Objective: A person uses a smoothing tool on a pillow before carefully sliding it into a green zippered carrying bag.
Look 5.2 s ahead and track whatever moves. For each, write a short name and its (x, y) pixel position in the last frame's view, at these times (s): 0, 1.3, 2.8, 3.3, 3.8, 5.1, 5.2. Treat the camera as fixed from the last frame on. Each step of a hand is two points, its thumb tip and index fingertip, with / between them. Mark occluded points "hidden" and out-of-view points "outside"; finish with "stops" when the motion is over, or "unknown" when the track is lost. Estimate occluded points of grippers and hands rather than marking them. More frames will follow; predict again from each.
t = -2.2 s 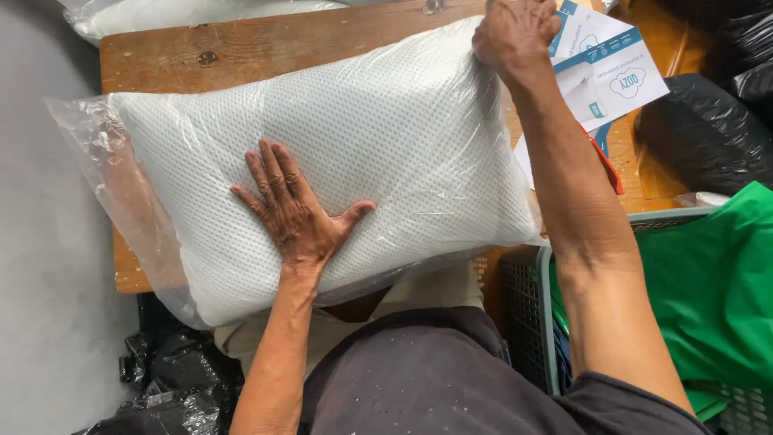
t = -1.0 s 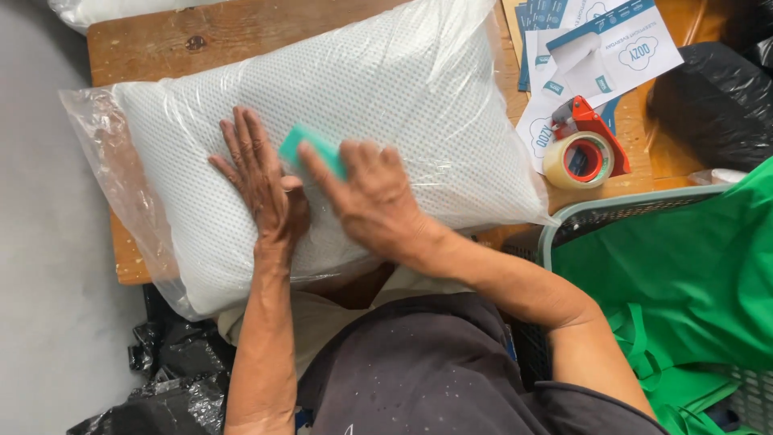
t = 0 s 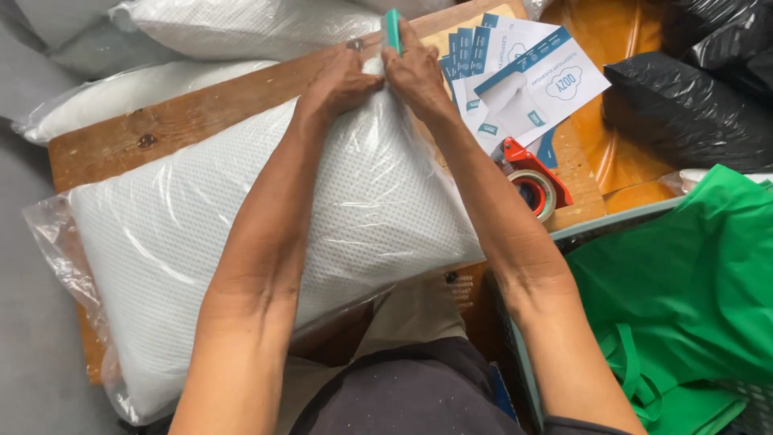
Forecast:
white pillow in clear plastic wrap: (260, 236) (245, 248) (255, 227) (254, 237) (260, 236) stops
teal sponge smoothing block: (393, 34) (413, 271) (50, 318) (187, 263) (211, 273) (110, 369) (108, 372)
left hand: (379, 80)/(362, 85) (424, 133)/(409, 87) (60, 321)/(3, 326) (220, 263)/(154, 254) (248, 268)/(171, 272) (126, 358)/(76, 367) (121, 366)/(80, 373)
right hand: (390, 46)/(402, 15) (421, 296)/(428, 245) (294, 187)/(276, 156) (301, 183)/(282, 157) stops

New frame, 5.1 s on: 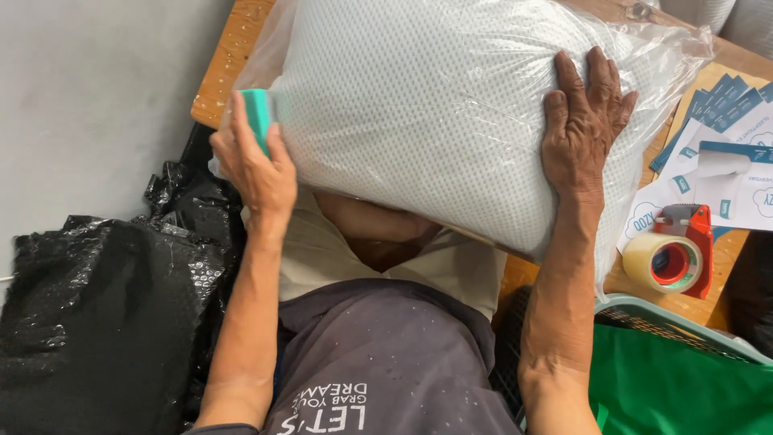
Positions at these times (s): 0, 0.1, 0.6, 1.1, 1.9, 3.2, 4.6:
teal sponge smoothing block: (255, 121) (231, 121) (492, 217) (207, 152) (214, 145) outside outside
left hand: (272, 123)/(233, 95) (244, 125)/(211, 102) (492, 237)/(490, 198) (224, 153)/(185, 144) (230, 143)/(197, 141) outside outside
right hand: (557, 94)/(561, 54) (556, 94)/(561, 57) (562, 90)/(567, 53) (562, 87)/(568, 51) (560, 88)/(567, 53) (581, 116)/(583, 58) (555, 110)/(584, 67)

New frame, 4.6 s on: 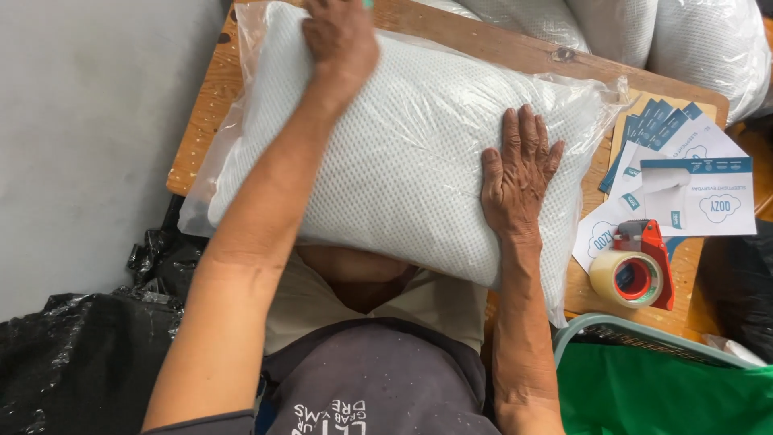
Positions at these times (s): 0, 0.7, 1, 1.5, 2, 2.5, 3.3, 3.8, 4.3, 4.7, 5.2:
white pillow in clear plastic wrap: (411, 155) (404, 147) (418, 154) (399, 155) (393, 155) (281, 177) (316, 185) (362, 160) (361, 145) (375, 141) (395, 155)
teal sponge smoothing block: (365, 5) (317, 16) (299, 20) (263, 38) (142, 191) (245, 243) (148, 226) (242, 61) (243, 55) (244, 50) (167, 63)
left hand: (351, 27)/outside (474, 45)/(472, 45) (297, 18)/(276, 12) (264, 53)/(259, 31) (129, 198)/(123, 176) (277, 255)/(225, 218) (131, 249)/(196, 209) (215, 224)/(227, 224) (209, 225)/(222, 224) (207, 225)/(230, 224) (195, 218)/(229, 200)
right hand: (492, 150)/(511, 112) (492, 151)/(514, 113) (489, 152)/(510, 113) (492, 149)/(511, 111) (481, 145)/(507, 105) (247, 258)/(217, 230) (179, 231)/(149, 209) (250, 46)/(253, 55) (277, 13)/(279, 7) (259, 41)/(252, 41) (177, 59)/(160, 42)

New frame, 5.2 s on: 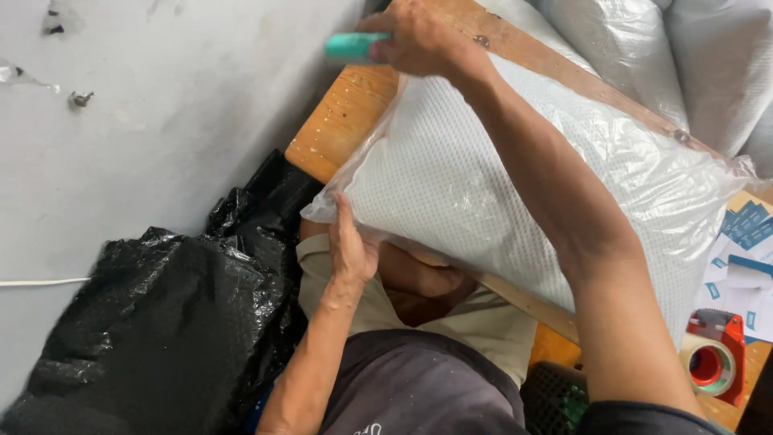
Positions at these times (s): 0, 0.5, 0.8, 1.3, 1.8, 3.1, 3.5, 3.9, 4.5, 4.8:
white pillow in clear plastic wrap: (537, 187) (533, 174) (545, 181) (557, 191) (559, 196) (566, 201) (573, 208) (581, 212) (591, 219) (595, 217)
teal sponge smoothing block: (356, 48) (472, 283) (584, 260) (696, 177) hidden (538, 238) (683, 321) (457, 251) (747, 372) outside
left hand: (335, 196)/(350, 185) (320, 178)/(341, 174) (381, 155)/(296, 134) (528, 207)/(503, 144) (529, 227)/(519, 174) (533, 208)/(525, 154) (543, 206)/(532, 150) (552, 192)/(537, 140) (548, 208)/(538, 144) (535, 211)/(528, 146)
right hand: (369, 48)/(356, 28) (501, 283)/(480, 274) (614, 298)/(606, 247) (680, 192)/(715, 170) (496, 33)/(495, 40) (573, 269)/(576, 229) (691, 336)/(715, 331) (475, 280)/(500, 257) (749, 380)/outside outside

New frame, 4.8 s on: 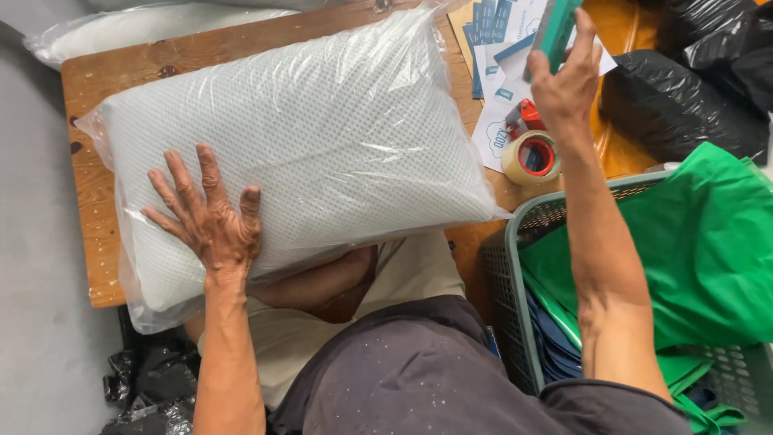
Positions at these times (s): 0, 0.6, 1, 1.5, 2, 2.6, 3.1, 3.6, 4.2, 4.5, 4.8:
white pillow in clear plastic wrap: (296, 155) (297, 156) (287, 149) (280, 141) (280, 143) (313, 135) (356, 144) (378, 142) stops
teal sponge smoothing block: (554, 34) (536, 68) stops
green zippered carrying bag: (682, 254) (682, 254) (682, 254) (682, 254) (682, 254) (682, 254) (682, 254) (688, 272) (559, 285) (559, 302) (543, 314)
left hand: (255, 190)/(201, 148) (207, 203)/(128, 159) (164, 189)/(117, 177) (241, 140)/(158, 73) (332, 152)/(294, 93) (338, 153)/(307, 93) (345, 169)/(306, 100) (347, 196)/(304, 115) (522, 267)/(529, 245) (521, 300)/(528, 283) (525, 310)/(523, 293)
right hand: (540, 50)/(582, 11) (453, 61)/(471, 36) (425, 86)/(439, 67) (343, 80)/(364, 15) (326, 126)/(333, 70) (332, 134)/(363, 72) (643, 193)/(686, 184) outside (494, 320)/(508, 321) (501, 305)/(544, 304) (594, 296)/(602, 291)

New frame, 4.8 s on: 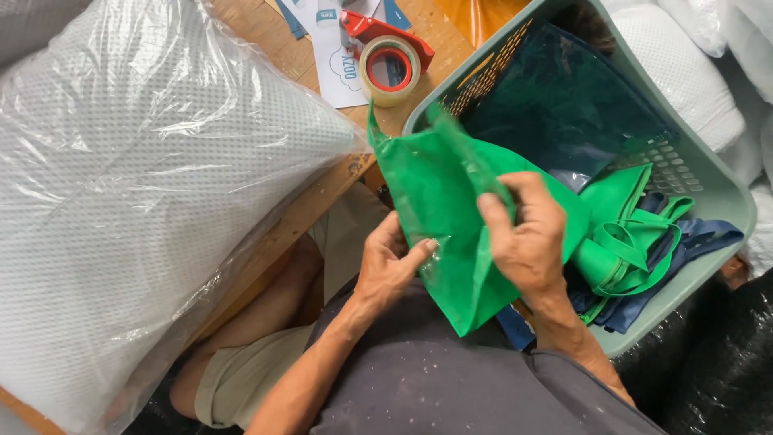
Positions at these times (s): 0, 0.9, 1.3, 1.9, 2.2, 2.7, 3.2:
green zippered carrying bag: (477, 217) (251, 172) (228, 141) (172, 176) (149, 213) (193, 233) (154, 184)
left hand: (437, 240)/(430, 224) (16, 163)/outside outside outside (140, 342)/(116, 362) (22, 418)/(26, 426) outside
right hand: (489, 194)/(494, 186) outside (326, 122)/(321, 10) (220, 350)/(208, 352) (188, 398)/(192, 385) (213, 131)/(239, 130) outside

